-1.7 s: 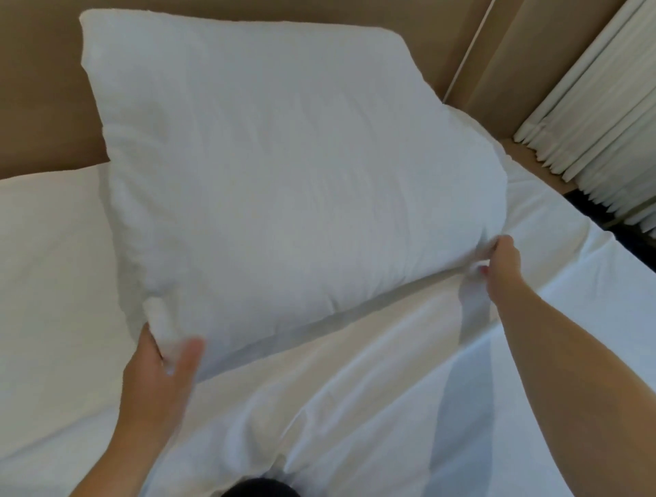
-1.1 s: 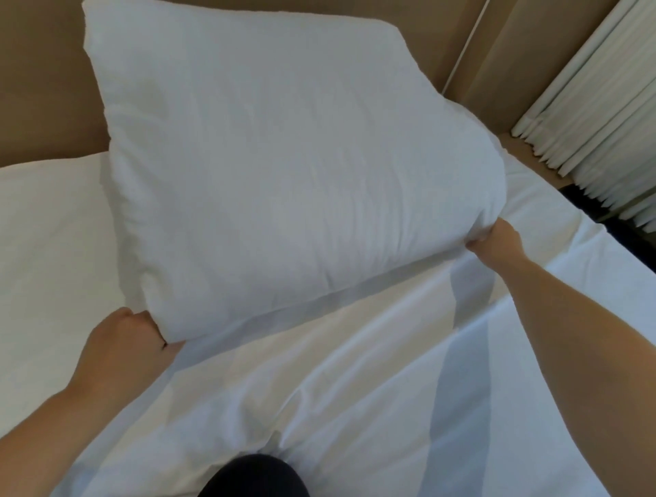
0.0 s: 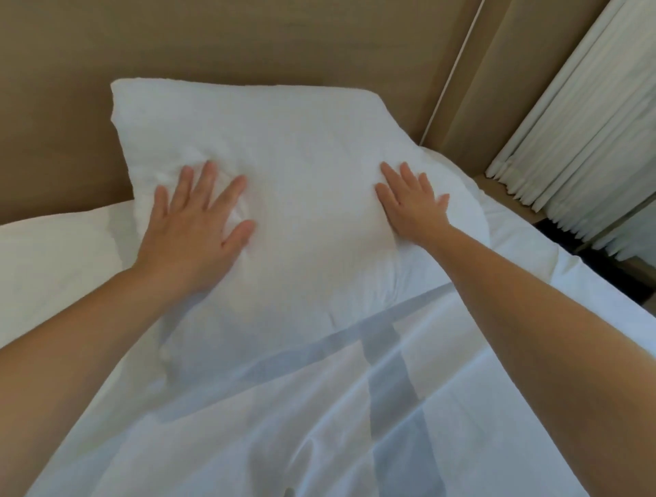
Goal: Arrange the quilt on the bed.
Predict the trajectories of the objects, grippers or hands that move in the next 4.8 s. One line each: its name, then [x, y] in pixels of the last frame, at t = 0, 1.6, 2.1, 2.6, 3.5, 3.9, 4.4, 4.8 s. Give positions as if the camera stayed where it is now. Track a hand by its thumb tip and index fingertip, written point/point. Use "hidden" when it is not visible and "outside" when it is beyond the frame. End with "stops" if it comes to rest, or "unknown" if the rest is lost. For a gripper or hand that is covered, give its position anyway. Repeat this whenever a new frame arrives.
folded white quilt: [302, 215] [270, 193] [242, 158] [271, 168] [262, 160] [266, 152] [258, 108] [284, 134]
left hand: [247, 216]/[237, 175] [174, 166]/[192, 181] [163, 64]/[129, 44] [235, 105]/[239, 97] [241, 113]/[266, 99] [239, 120]/[256, 106] [256, 160]/[294, 149] [250, 164]/[280, 150]
right hand: [380, 183]/[384, 162] [333, 106]/[360, 141] [307, 83]/[322, 75] [315, 118]/[329, 107] [381, 198]/[381, 256] [356, 198]/[350, 235] [363, 285]/[357, 322] [286, 269]/[290, 296]

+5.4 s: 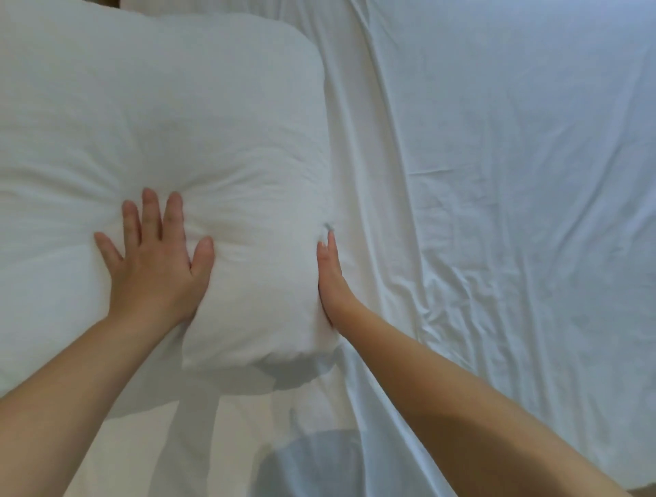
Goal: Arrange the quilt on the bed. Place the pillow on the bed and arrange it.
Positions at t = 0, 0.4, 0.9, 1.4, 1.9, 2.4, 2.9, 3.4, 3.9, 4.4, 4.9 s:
folded white quilt: [154, 179] [171, 198] [180, 176] [174, 185] [168, 185] [166, 195] [148, 216] [165, 220] [179, 203] [189, 203] [180, 205]
left hand: [203, 233]/[172, 196] [196, 175]/[158, 138] [199, 135]/[148, 111] [209, 133]/[163, 103] [173, 142]/[135, 120] [83, 184]/[7, 179] [61, 250]/outside [84, 250]/[29, 268] [157, 228]/[101, 234] [196, 236]/[138, 235] [213, 399]/[146, 397]
right hand: [319, 239]/[329, 226] [342, 138]/[357, 130] [301, 93]/[309, 82] [307, 67]/[308, 72] [280, 66]/[289, 48] [112, 140]/[69, 107] [53, 172]/[7, 157] [82, 186]/[42, 168] [147, 140]/[109, 110] [201, 158]/[172, 141] [228, 286]/[194, 240]

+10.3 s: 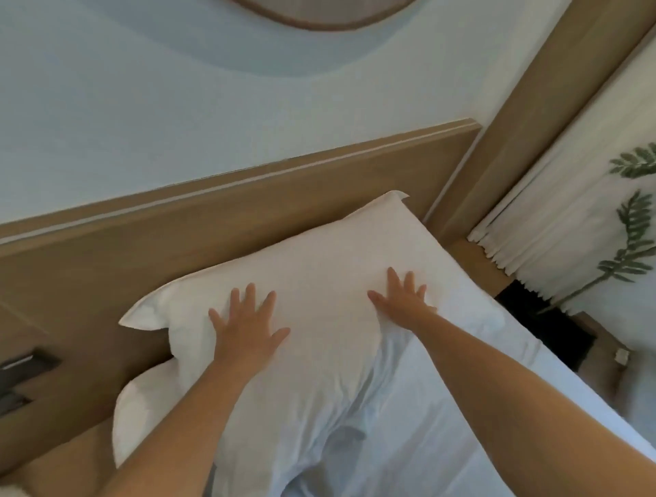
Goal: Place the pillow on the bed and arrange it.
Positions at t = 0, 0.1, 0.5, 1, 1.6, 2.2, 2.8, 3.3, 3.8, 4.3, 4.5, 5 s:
plump white pillow: [318, 307] [318, 310] [328, 320] [350, 307] [336, 308] [324, 315] [332, 322] [329, 324] [316, 319] stops
left hand: [289, 322]/[271, 287] [286, 323]/[254, 291] [271, 310]/[216, 332] [275, 289]/[263, 301] [322, 267]/[304, 247] [297, 276]/[275, 259] [277, 326]/[249, 307] [310, 330]/[287, 303] [69, 468]/[59, 408] unknown
right hand: [368, 288]/[392, 269] [373, 276]/[399, 257] [395, 260]/[423, 261] [426, 227]/[430, 240] [365, 243]/[362, 225] [353, 246]/[355, 226] [418, 276]/[425, 259] [367, 299]/[372, 276] [201, 409]/[223, 343] unknown

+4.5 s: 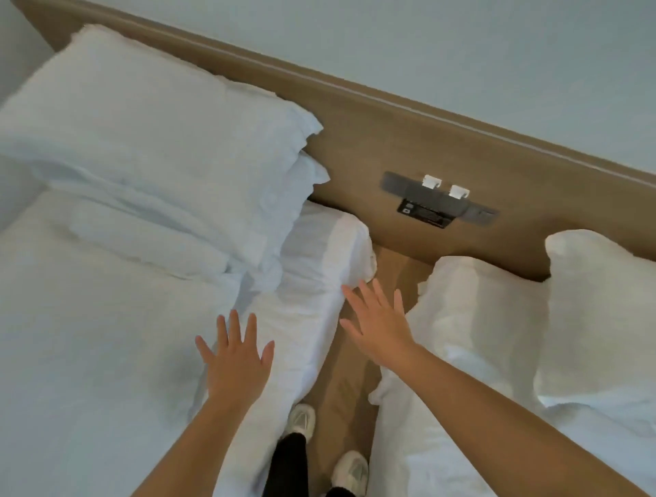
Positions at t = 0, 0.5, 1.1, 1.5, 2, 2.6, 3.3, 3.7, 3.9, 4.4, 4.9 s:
white pillow with flanged edge: [102, 343] [102, 343] [107, 328] [172, 394] [161, 381] [160, 382] outside outside outside outside outside
left hand: [268, 342]/[248, 325] [135, 368]/[105, 373] [103, 363]/[104, 374] [159, 451]/[157, 464] [140, 403]/[137, 424] [76, 462]/[71, 466] outside outside outside outside outside
right hand: [338, 314]/[343, 282] [172, 328]/[170, 300] [142, 329]/[156, 312] [218, 395]/[232, 387] [179, 363]/[197, 358] [184, 381]/[210, 385] outside outside outside outside outside

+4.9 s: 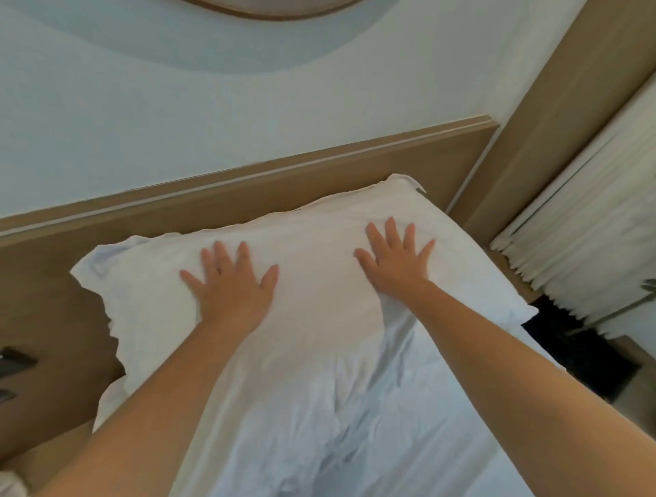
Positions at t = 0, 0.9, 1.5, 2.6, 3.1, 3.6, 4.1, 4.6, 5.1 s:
folded white quilt: [416, 428] [416, 428] [416, 428] [416, 428] [416, 428] [416, 428] [345, 431] [374, 454] [364, 453]
white pillow with flanged edge: [308, 297] [308, 315] [305, 323] [310, 316] [315, 373] [310, 387] stops
left hand: [272, 261]/[244, 238] [250, 261]/[234, 245] [190, 311]/[116, 339] [243, 289]/[217, 269] [251, 419]/[224, 375] outside/[319, 494] [311, 428]/[302, 388] outside/[320, 480] outside/[305, 459]
right hand: [359, 245]/[369, 220] [363, 234]/[363, 217] [435, 246]/[470, 252] [343, 240]/[341, 220] [356, 360]/[357, 319] [373, 489]/[379, 447] [332, 393]/[330, 366] [347, 487]/[353, 450] [345, 472]/[351, 425]

